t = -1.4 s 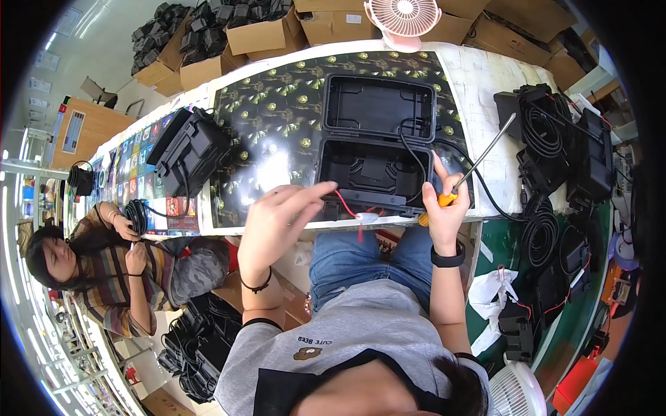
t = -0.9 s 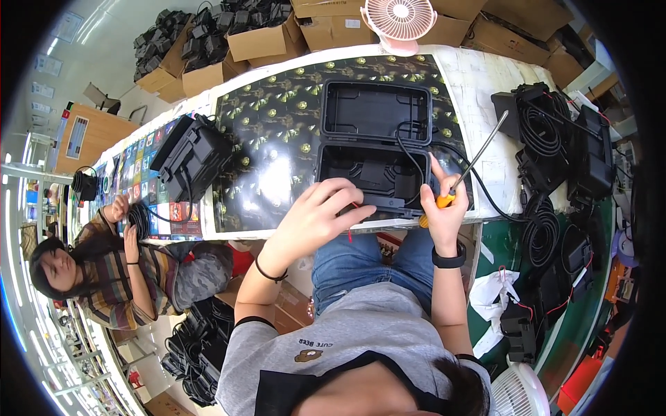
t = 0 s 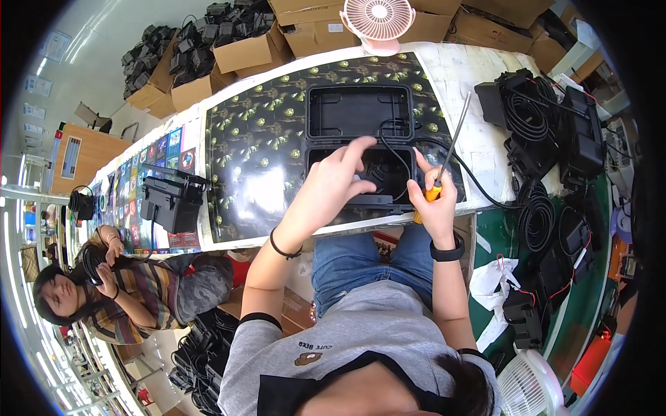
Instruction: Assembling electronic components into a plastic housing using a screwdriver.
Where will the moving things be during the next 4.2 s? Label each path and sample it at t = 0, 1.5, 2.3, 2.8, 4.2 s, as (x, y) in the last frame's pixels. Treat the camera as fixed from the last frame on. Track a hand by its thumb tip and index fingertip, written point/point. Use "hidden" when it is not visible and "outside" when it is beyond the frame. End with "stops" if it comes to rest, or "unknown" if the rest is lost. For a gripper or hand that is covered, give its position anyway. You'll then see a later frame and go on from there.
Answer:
yellow-handled screwdriver: (442, 172) (463, 135) (448, 122) (444, 132) (434, 98)
black plastic housing with hinged lid: (360, 151) (354, 168) (356, 157) (354, 153) (356, 133)
left hand: (369, 182)/(370, 143) (344, 219)/(334, 176) (339, 185)/(309, 174) (344, 190)/(298, 148) (333, 159)/(310, 111)
right hand: (410, 182)/(432, 188) (421, 151)/(448, 156) (417, 135)/(438, 142) (412, 140)/(433, 150) (406, 103)/(425, 111)

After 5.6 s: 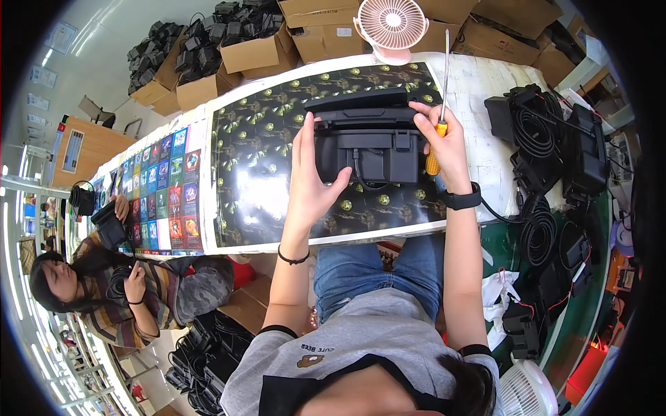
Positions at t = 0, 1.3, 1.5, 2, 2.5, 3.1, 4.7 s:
yellow-handled screwdriver: (443, 112) (437, 160) (441, 154) (432, 141) (422, 170) (403, 206) (399, 207)
black plastic housing with hinged lid: (366, 140) (361, 156) (361, 157) (358, 144) (333, 186) (330, 185) (350, 180)
left hand: (346, 168)/(317, 117) (344, 182)/(321, 157) (350, 188)/(325, 162) (357, 185)/(309, 129) (344, 226)/(289, 169) (354, 233)/(345, 178) (360, 230)/(375, 181)
right hand: (415, 116)/(433, 125) (399, 177)/(410, 167) (401, 170)/(414, 152) (402, 153)/(407, 142) (400, 180)/(411, 156) (408, 240)/(413, 201) (408, 243)/(417, 205)

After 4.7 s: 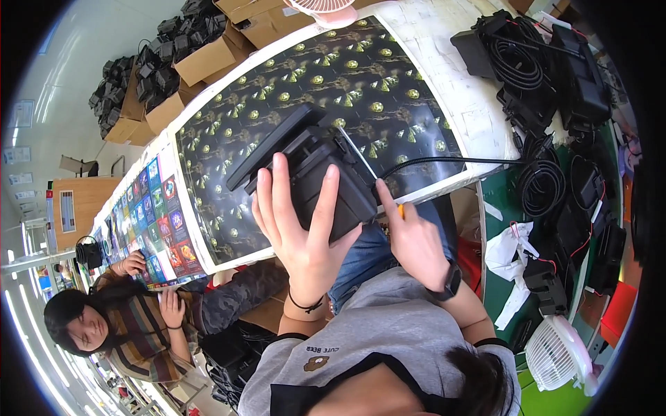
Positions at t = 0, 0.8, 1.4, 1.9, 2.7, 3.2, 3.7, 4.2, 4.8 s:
yellow-handled screwdriver: (379, 183) (383, 179) (379, 181) (384, 189) (378, 204) (367, 203) (364, 203) (371, 199) (383, 182)
black plastic housing with hinged lid: (310, 172) (296, 180) (280, 190) (285, 195) (288, 190) (288, 191) (285, 193) (284, 189) (276, 198)
left hand: (340, 220)/(334, 168) (328, 227)/(302, 181) (290, 237)/(214, 199) (309, 239)/(240, 203) (327, 243)/(315, 193) (324, 244)/(313, 192) (323, 242)/(313, 192) (321, 241)/(311, 193) (315, 242)/(288, 206)
right hand: (401, 218)/(397, 177) (396, 218)/(391, 177) (375, 204)/(376, 175) (391, 216)/(385, 181) (397, 229)/(386, 200) (381, 229)/(372, 196) (376, 232)/(371, 198) (377, 227)/(377, 194) (380, 209)/(381, 171)

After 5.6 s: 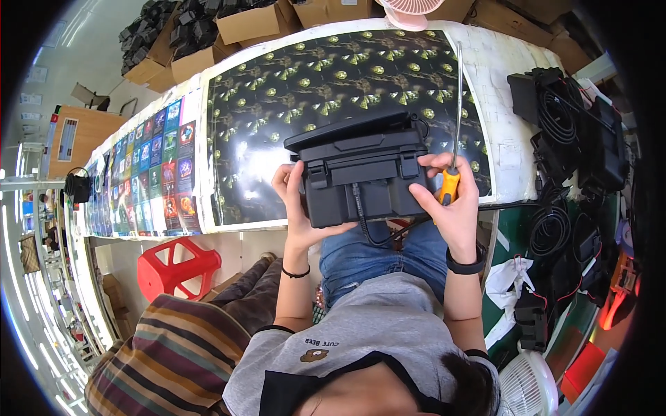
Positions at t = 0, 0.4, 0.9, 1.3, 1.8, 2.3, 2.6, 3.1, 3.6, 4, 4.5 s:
yellow-handled screwdriver: (455, 158) (480, 163) (432, 132) (403, 163) (412, 110) (402, 146) (396, 181) (407, 131) (429, 184) (411, 173) (407, 165)
black plastic housing with hinged lid: (362, 172) (373, 180) (369, 174) (367, 163) (368, 158) (365, 157) (366, 155) (351, 125) (342, 99) (345, 73) (346, 76)
left hand: (357, 221)/(295, 160) (364, 227)/(312, 174) (366, 225)/(312, 168) (360, 208)/(317, 156) (368, 217)/(341, 150) (378, 213)/(339, 148) (379, 211)/(327, 144) (349, 154)/(311, 108) (334, 120)/(328, 94) (345, 91)/(337, 81) (344, 73)/(334, 60)
right hand: (411, 187)/(432, 164) (424, 191)/(452, 169) (426, 156)/(427, 140) (410, 182)/(418, 159) (408, 132)/(415, 120) (405, 165)/(419, 150) (413, 186)/(417, 157) (406, 155)/(417, 119) (435, 214)/(432, 190) (424, 205)/(427, 181) (416, 190)/(413, 173)

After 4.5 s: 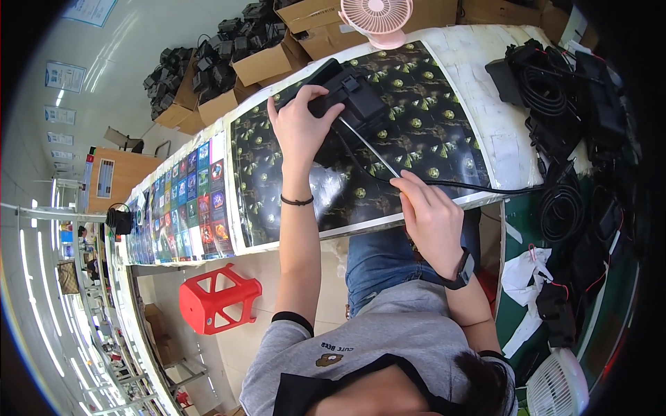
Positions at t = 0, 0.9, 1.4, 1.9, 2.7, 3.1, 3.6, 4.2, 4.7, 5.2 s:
yellow-handled screwdriver: (395, 175) (384, 181) (375, 194) (373, 200) (563, 192) (446, 129) (478, 72) hidden hidden (626, 143)
black plastic housing with hinged lid: (335, 107) (336, 113) (335, 116) (336, 118) (303, 159) (256, 189) (212, 204) (212, 206) (212, 206) (203, 204)
coiled black cable: (561, 212) (561, 212) (561, 212) (561, 212) (570, 207) (455, 136) (243, 87) (252, 90) (224, 159) (284, 162)
black plastic housing with hinged lid: (600, 104) (600, 104) (600, 104) (600, 104) (600, 104) (600, 104) (600, 104) (597, 100) (597, 95) (593, 78)
left hand: (333, 105)/(322, 96) (322, 135)/(271, 122) (328, 142)/(270, 131) (328, 145)/(269, 132) (282, 183)/(247, 170) (235, 214)/(209, 212) (198, 223)/(183, 225) (275, 135)/(260, 121) (201, 160)/(195, 154) (245, 190)/(238, 180)
right hand: (408, 196)/(400, 180) (397, 193)/(383, 183) (383, 214)/(376, 202) (384, 217)/(376, 209) (543, 212)/(563, 207) (432, 175)/(456, 148) (465, 69)/(470, 52) unknown

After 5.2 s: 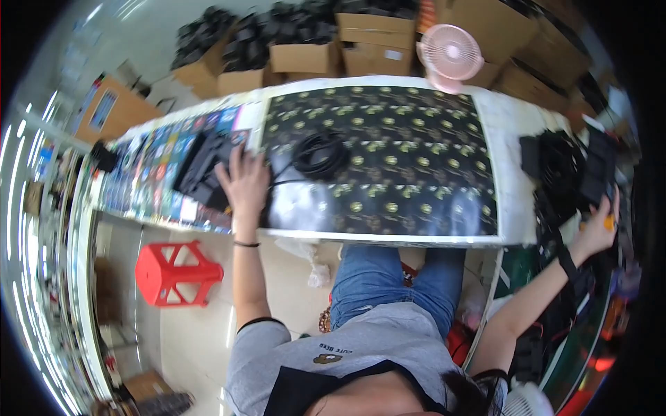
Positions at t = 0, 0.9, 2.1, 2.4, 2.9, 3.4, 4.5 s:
yellow-handled screwdriver: (610, 222) (506, 191) (584, 211) (591, 213) (559, 169) (564, 130) (487, 93)
black plastic housing with hinged lid: (210, 170) (182, 172) stops
black plastic housing with hinged lid: (597, 168) (534, 163) (433, 171) (426, 171) (425, 171) (483, 174) (453, 163)
black plastic housing with hinged lid: hidden (617, 218) (604, 213) (605, 205) (581, 179) (556, 158) (571, 172)
left hand: (260, 170)/(257, 157) (303, 135)/(301, 116) (352, 179)/(339, 154) (343, 180)/(333, 162) (345, 183)/(342, 170) (418, 179)/(387, 131) (405, 162)/(380, 101)
right hand: (605, 192)/(611, 185) (499, 176)/(506, 157) (587, 220)/(588, 220) (595, 225)/(593, 226) (571, 194)/(564, 186) (549, 134)/(543, 129) (470, 119)/(465, 98)

